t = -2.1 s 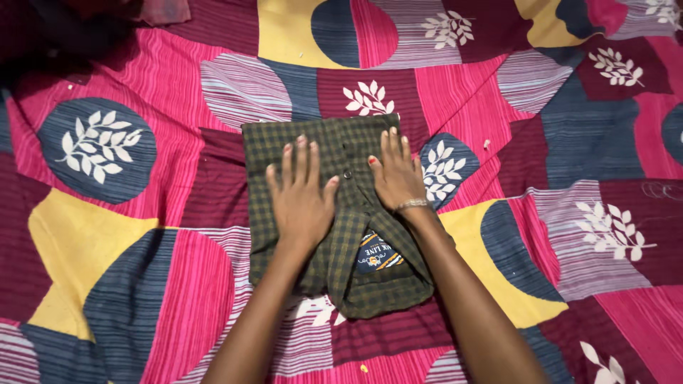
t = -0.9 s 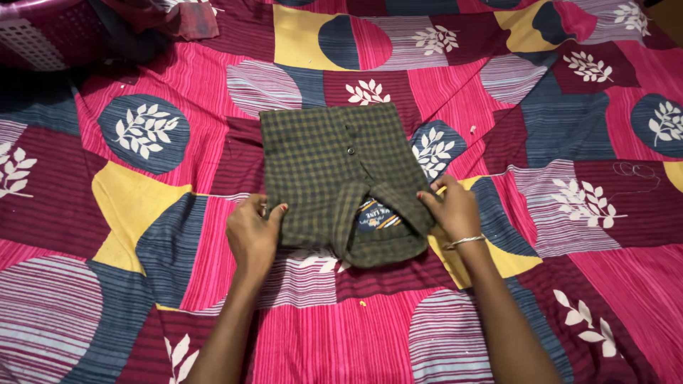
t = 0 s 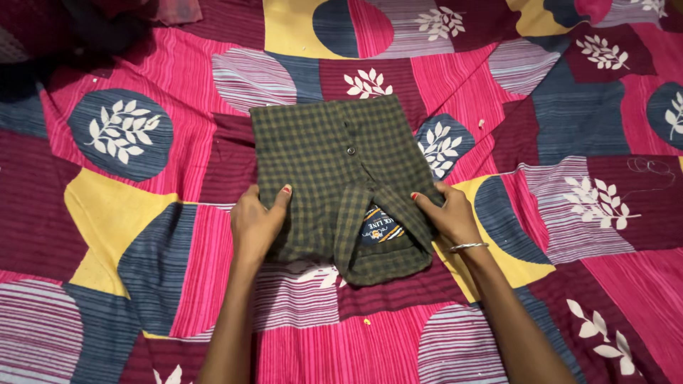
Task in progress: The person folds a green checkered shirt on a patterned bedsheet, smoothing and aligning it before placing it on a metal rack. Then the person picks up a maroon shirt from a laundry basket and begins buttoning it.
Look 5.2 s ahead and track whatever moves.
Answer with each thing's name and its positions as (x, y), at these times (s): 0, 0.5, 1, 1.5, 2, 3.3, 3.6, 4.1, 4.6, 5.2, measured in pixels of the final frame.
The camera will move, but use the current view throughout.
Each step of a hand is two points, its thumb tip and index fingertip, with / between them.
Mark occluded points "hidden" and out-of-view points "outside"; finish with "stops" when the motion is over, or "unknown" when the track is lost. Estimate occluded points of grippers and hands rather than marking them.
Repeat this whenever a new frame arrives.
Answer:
green checkered shirt: (341, 183) (342, 184) (345, 182) (350, 185) (350, 181) outside outside hidden hidden outside
left hand: (288, 189)/(263, 196) (282, 177)/(277, 160) (283, 174)/(281, 148) (306, 198)/(294, 151) (294, 190)/(279, 150) outside outside outside outside unknown
right hand: (414, 197)/(418, 190) (427, 186)/(409, 189) (425, 181)/(404, 181) (418, 194)/(406, 188) (415, 193)/(408, 188) outside outside outside outside outside

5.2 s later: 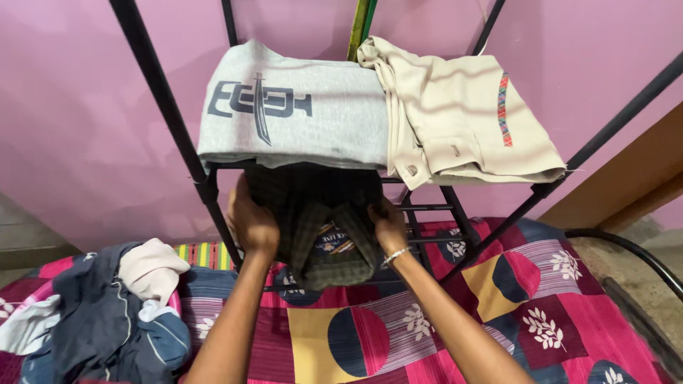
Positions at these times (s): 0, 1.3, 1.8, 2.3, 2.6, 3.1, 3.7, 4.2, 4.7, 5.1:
green checkered shirt: (318, 219) (308, 210) (310, 214) (310, 205) (310, 205) (310, 205) (310, 205) (310, 205) (310, 205) hidden
left hand: (255, 203)/(246, 172) (313, 205)/(297, 181) (313, 208)/(296, 183) (304, 250)/(268, 230) (312, 293)/(282, 259) (313, 339)/(281, 300) outside/(202, 367) outside outside outside
right hand: (369, 205)/(370, 194) (331, 191)/(336, 169) (326, 192)/(336, 170) (354, 255)/(360, 223) (355, 281)/(361, 243) (342, 321)/(348, 277) outside/(270, 342) outside outside outside

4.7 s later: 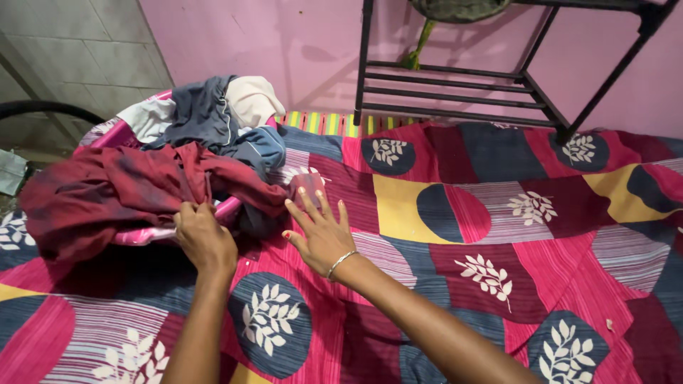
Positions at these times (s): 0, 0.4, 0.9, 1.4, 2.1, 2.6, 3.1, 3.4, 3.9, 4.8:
maroon plaid shirt: (139, 192) (140, 197) (210, 265) (424, 321) (367, 309) (363, 315) (362, 323) (364, 320) (361, 314) (354, 323)
left hand: (209, 219)/(210, 209) (244, 223)/(246, 216) (379, 289)/(384, 278) outside/(384, 345) outside/(396, 363) outside/(396, 365) outside/(396, 369) outside/(401, 368) outside/(401, 364) outside/(392, 370)
right hand: (285, 236)/(288, 200) (292, 261)/(296, 215) (335, 303)/(327, 288) (652, 297)/(619, 288) outside/(563, 370) outside/(563, 376) outside/(564, 383) outside/(569, 379) outside outside/(557, 382)

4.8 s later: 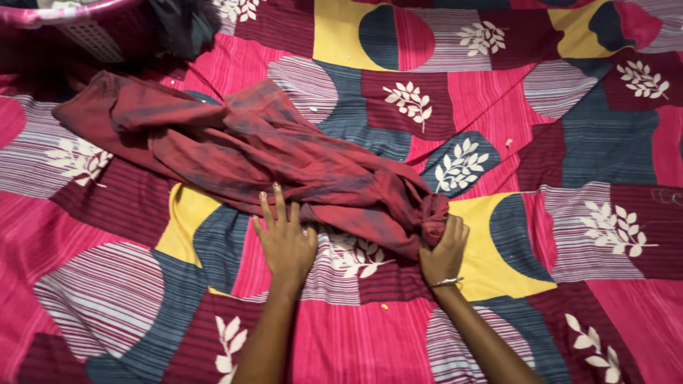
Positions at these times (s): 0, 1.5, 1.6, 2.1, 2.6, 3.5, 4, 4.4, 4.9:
maroon plaid shirt: (261, 160) (272, 172) (272, 172) (275, 175) (286, 151) (294, 171) (291, 169) stops
left hand: (309, 228)/(292, 200) (276, 204)/(242, 184) (272, 204)/(238, 185) (288, 197)/(267, 172) (298, 216)/(281, 214) (334, 219)/(335, 218) (334, 218)/(330, 219) (337, 218)/(334, 221) (337, 218)/(338, 219)
right hand: (420, 233)/(443, 216) (478, 214)/(461, 204) (476, 214)/(458, 203) (371, 251)/(399, 206) (437, 159)/(432, 163) (338, 239)/(340, 205) (346, 225)/(350, 221) (350, 225)/(351, 219) (343, 229)/(348, 220)

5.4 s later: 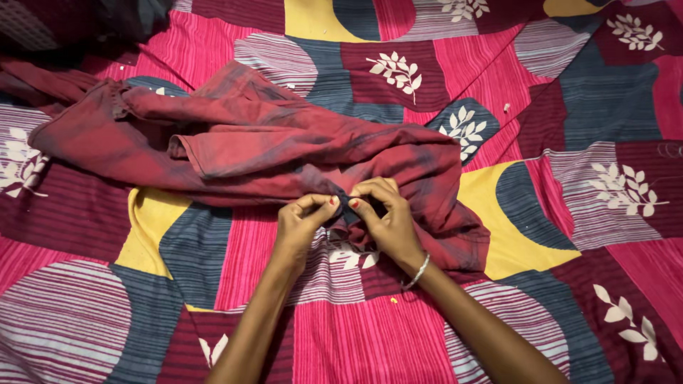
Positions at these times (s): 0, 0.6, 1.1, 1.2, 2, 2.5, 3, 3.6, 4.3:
maroon plaid shirt: (283, 149) (291, 163) (296, 156) (299, 155) (301, 151) (301, 151) (293, 161) (305, 158) (305, 154)
left hand: (333, 205)/(338, 203) (345, 237)/(332, 238) (322, 195)/(296, 180) (340, 195)/(308, 187) (323, 193)/(326, 193) (324, 197)/(328, 198) (301, 206)/(299, 208) (359, 215)/(344, 195) (334, 198)/(331, 193)
right hand: (351, 203)/(355, 197) (389, 186)/(389, 189) (408, 125)/(408, 119) (403, 133)/(404, 123) (362, 185)/(361, 178) (347, 194)/(349, 190) (403, 162)/(397, 156) (364, 188)/(358, 183) (346, 202)/(347, 191)

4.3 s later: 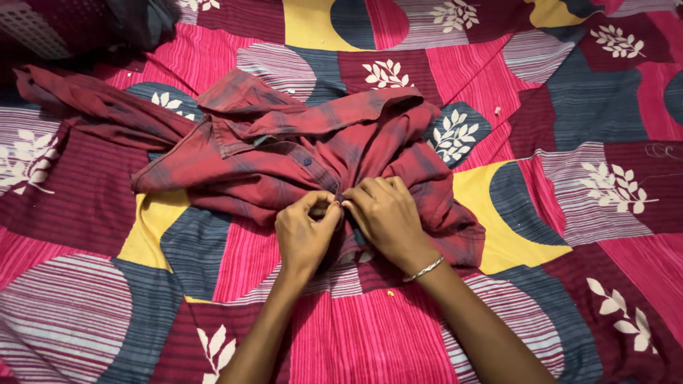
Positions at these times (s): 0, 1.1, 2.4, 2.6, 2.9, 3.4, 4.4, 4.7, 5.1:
maroon plaid shirt: (304, 158) (314, 163) (317, 164) (312, 165) (314, 166) (324, 176) (337, 152) (357, 92) (346, 110)
left hand: (334, 202)/(331, 197) (307, 195)/(306, 196) (344, 196)/(340, 193) (339, 194)/(337, 193) (341, 196)/(338, 193) (278, 193)/(284, 187) (273, 126)/(259, 99) (320, 36)/outside (391, 168)/(361, 156)
right hand: (345, 205)/(347, 194) (431, 150)/(429, 144) (351, 207)/(351, 187) (355, 198)/(352, 185) (360, 194)/(356, 187) (497, 148)/(492, 137) (455, 96)/(454, 98) outside (397, 181)/(395, 166)

